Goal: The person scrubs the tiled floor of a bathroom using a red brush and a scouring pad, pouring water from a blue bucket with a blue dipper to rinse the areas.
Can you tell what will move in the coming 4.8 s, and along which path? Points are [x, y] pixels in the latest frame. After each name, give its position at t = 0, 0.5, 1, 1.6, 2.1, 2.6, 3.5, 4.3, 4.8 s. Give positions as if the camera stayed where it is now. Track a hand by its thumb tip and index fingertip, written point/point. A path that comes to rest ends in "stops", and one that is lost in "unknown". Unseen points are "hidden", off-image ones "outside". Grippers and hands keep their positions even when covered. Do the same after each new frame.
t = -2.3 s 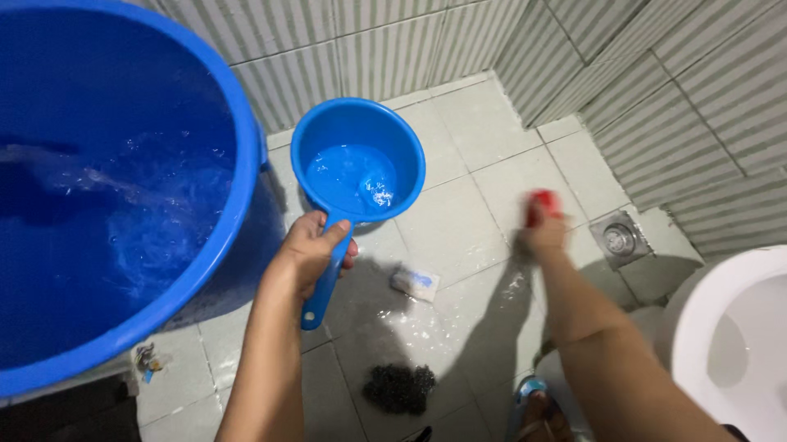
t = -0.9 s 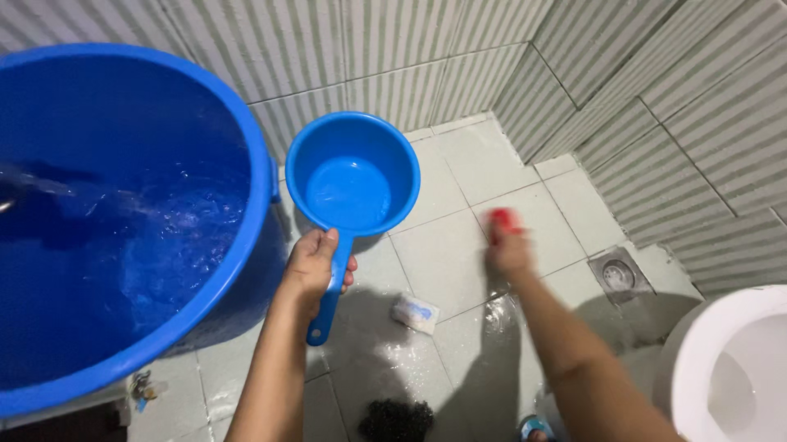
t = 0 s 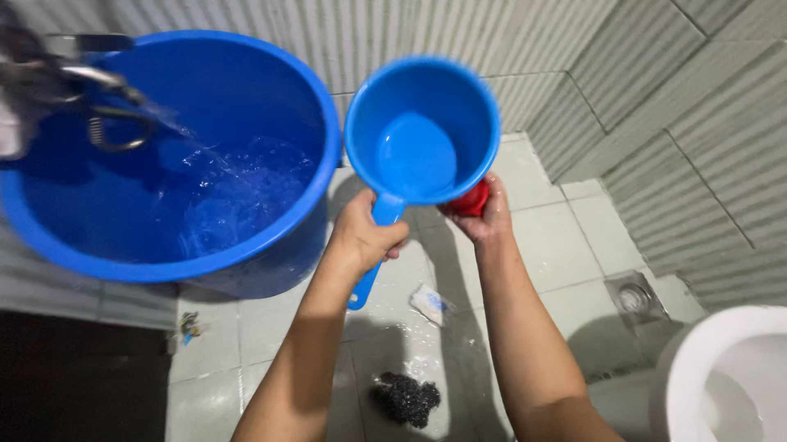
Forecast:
blue plastic dipper: [421, 135] [271, 98] [289, 95] [453, 86] [686, 92] [663, 70] [306, 163] [256, 188] [233, 198]
red scrub brush: [471, 199] [392, 121] [392, 164] [462, 199] [623, 203] [687, 187] [442, 284] [454, 289] [326, 178]
large blue bucket: [178, 160] [162, 178] [177, 184] [285, 164] [457, 134] [522, 129] [547, 177] stops
left hand: [403, 223]/[396, 207] [253, 213]/[245, 206] [309, 211]/[273, 205] [429, 213]/[395, 186] [590, 202]/[556, 181] [639, 154]/[606, 142] [320, 209]/[311, 208] [278, 234]/[276, 240] [249, 246]/[250, 251]
right hand: [483, 173]/[464, 162] [409, 115]/[370, 107] [394, 131]/[361, 125] [505, 126]/[460, 109] [688, 164]/[661, 133] [723, 175]/[683, 166] [433, 301]/[465, 289] [439, 302]/[470, 289] [310, 186]/[328, 181]

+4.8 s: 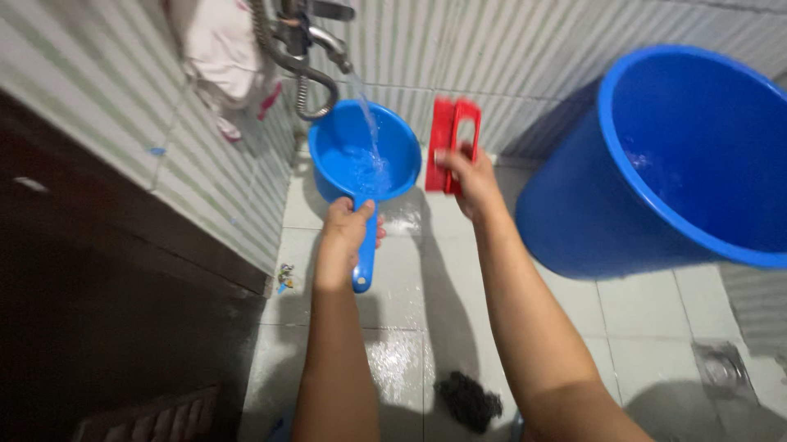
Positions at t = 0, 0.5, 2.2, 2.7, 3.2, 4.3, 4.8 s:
blue plastic dipper: [364, 156] [353, 158] [309, 171] [303, 173] [309, 186] [322, 152] [305, 135]
red scrub brush: [451, 146] outside [499, 184] [468, 217] [447, 224] [495, 174] [517, 151]
metal faucet lever: [332, 10] [336, 9] hidden hidden hidden hidden outside
left hand: [372, 201]/[370, 206] [359, 202]/[364, 208] [308, 218]/[312, 225] [301, 221]/[307, 229] [306, 230]/[313, 240] [322, 201]/[327, 206] [293, 189]/[311, 192]
right hand: [438, 151]/[451, 149] outside [476, 190]/[478, 185] [468, 215]/[460, 206] [461, 227]/[443, 215] [449, 190]/[455, 173] [457, 152]/[462, 145]

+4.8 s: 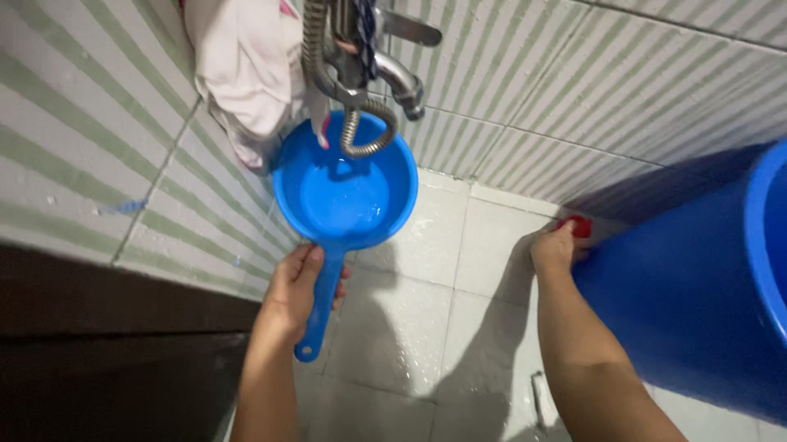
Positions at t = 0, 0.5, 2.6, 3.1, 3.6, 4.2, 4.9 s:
blue plastic dipper: [346, 184] [332, 183] [325, 313] [308, 328] [321, 330] [313, 315] [445, 243]
red scrub brush: [574, 228] [533, 231] [384, 338] [322, 369] [389, 342] [482, 341] [362, 428]
left hand: [318, 248]/[338, 252] [301, 249]/[323, 257] [289, 395]/[313, 381] [269, 401]/[292, 407] [300, 412]/[308, 397] [296, 397]/[304, 384] [406, 297]/[406, 293]
right hand: [504, 213]/[510, 204] [518, 228]/[508, 229] [385, 344]/[354, 339] [314, 361]/[310, 349] [373, 359]/[369, 361] [454, 355]/[441, 336] [407, 420]/[400, 394]

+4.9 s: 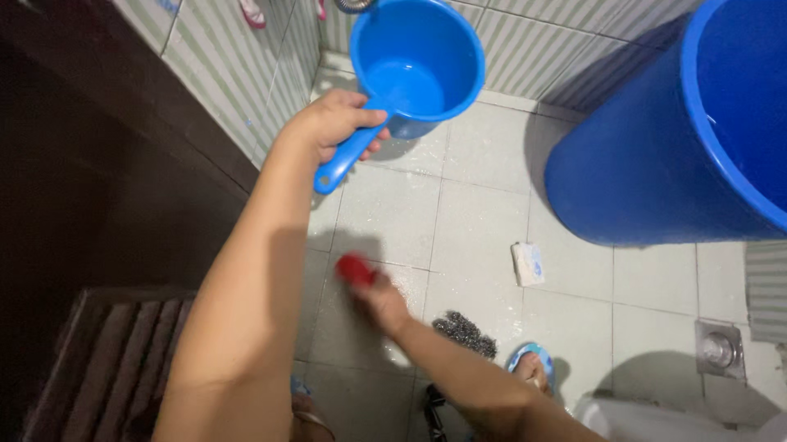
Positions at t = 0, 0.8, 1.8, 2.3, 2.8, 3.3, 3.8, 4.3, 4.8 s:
blue plastic dipper: [416, 61] [483, 68] [516, 55] [525, 70] [552, 62] [602, 79] [672, 61] outside [708, 72]
red scrub brush: [355, 271] [514, 216] [605, 294] [577, 276] [582, 310] [645, 323] [632, 313] [674, 256] [667, 264]
black scouring pad: [465, 335] [465, 335] [465, 335] [465, 335] [530, 332] hidden hidden hidden hidden
left hand: [382, 117]/[383, 120] [440, 106]/[438, 109] [460, 99]/[460, 102] [474, 112]/[471, 115] [493, 102]/[490, 105] [535, 127]/[531, 124] [578, 132]/[577, 119] [756, 106]/[746, 107] [710, 129]/[708, 119]
right hand: [394, 262]/[388, 247] [507, 227]/[511, 214] [575, 279]/[585, 273] [555, 281]/[566, 274] [568, 306]/[565, 309] [620, 305]/[631, 303] [602, 313]/[625, 302] [663, 247]/[697, 240] [660, 255]/[693, 251]

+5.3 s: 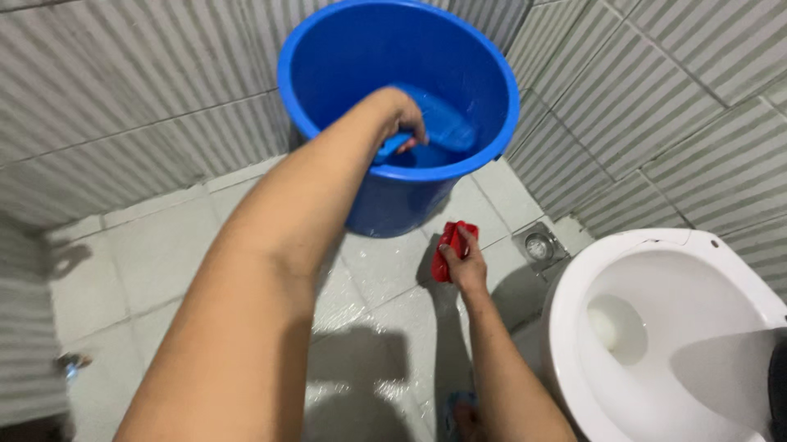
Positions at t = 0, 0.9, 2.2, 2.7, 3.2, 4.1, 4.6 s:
blue plastic dipper: [430, 120] [240, 209] [172, 307] [185, 315] [185, 315] [152, 277] [157, 284]
red scrub brush: [453, 250] [400, 247] [339, 337] [375, 299] [312, 281] [270, 388] [252, 441]
left hand: [425, 142]/[418, 142] [233, 301]/[223, 275] [194, 377]/[181, 366] [193, 301]/[208, 297] [279, 304]/[249, 289] [186, 346]/[175, 347] [181, 358]/[169, 357]
right hand: [444, 247]/[462, 229] [391, 243]/[409, 223] [352, 338]/[335, 327] [369, 303]/[380, 277] [301, 295]/[313, 265] [328, 345]/[311, 330] [303, 392]/[286, 373]

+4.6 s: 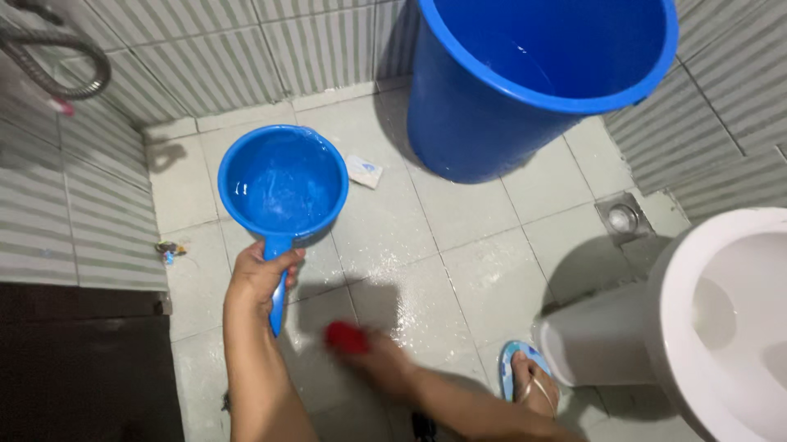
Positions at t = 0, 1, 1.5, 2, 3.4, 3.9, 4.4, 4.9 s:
blue plastic dipper: [283, 184] [269, 187] [267, 189] [248, 190] [239, 203] [227, 188] [240, 175] [207, 140]
red scrub brush: [347, 338] [420, 290] [439, 275] [374, 253] [399, 217] [506, 215] [434, 209] [326, 183]
left hand: [302, 253]/[290, 251] [295, 256]/[286, 256] [292, 256]/[283, 256] [280, 258]/[269, 261] [269, 265]/[260, 269] [264, 253]/[255, 253] [272, 242]/[263, 243] [236, 209]/[212, 205]
right hand: [396, 305]/[377, 287] [448, 280]/[433, 262] [453, 295]/[426, 274] [392, 245]/[360, 240] [393, 228]/[398, 198] [486, 222]/[493, 200] [427, 233]/[428, 206] [312, 193]/[317, 167]

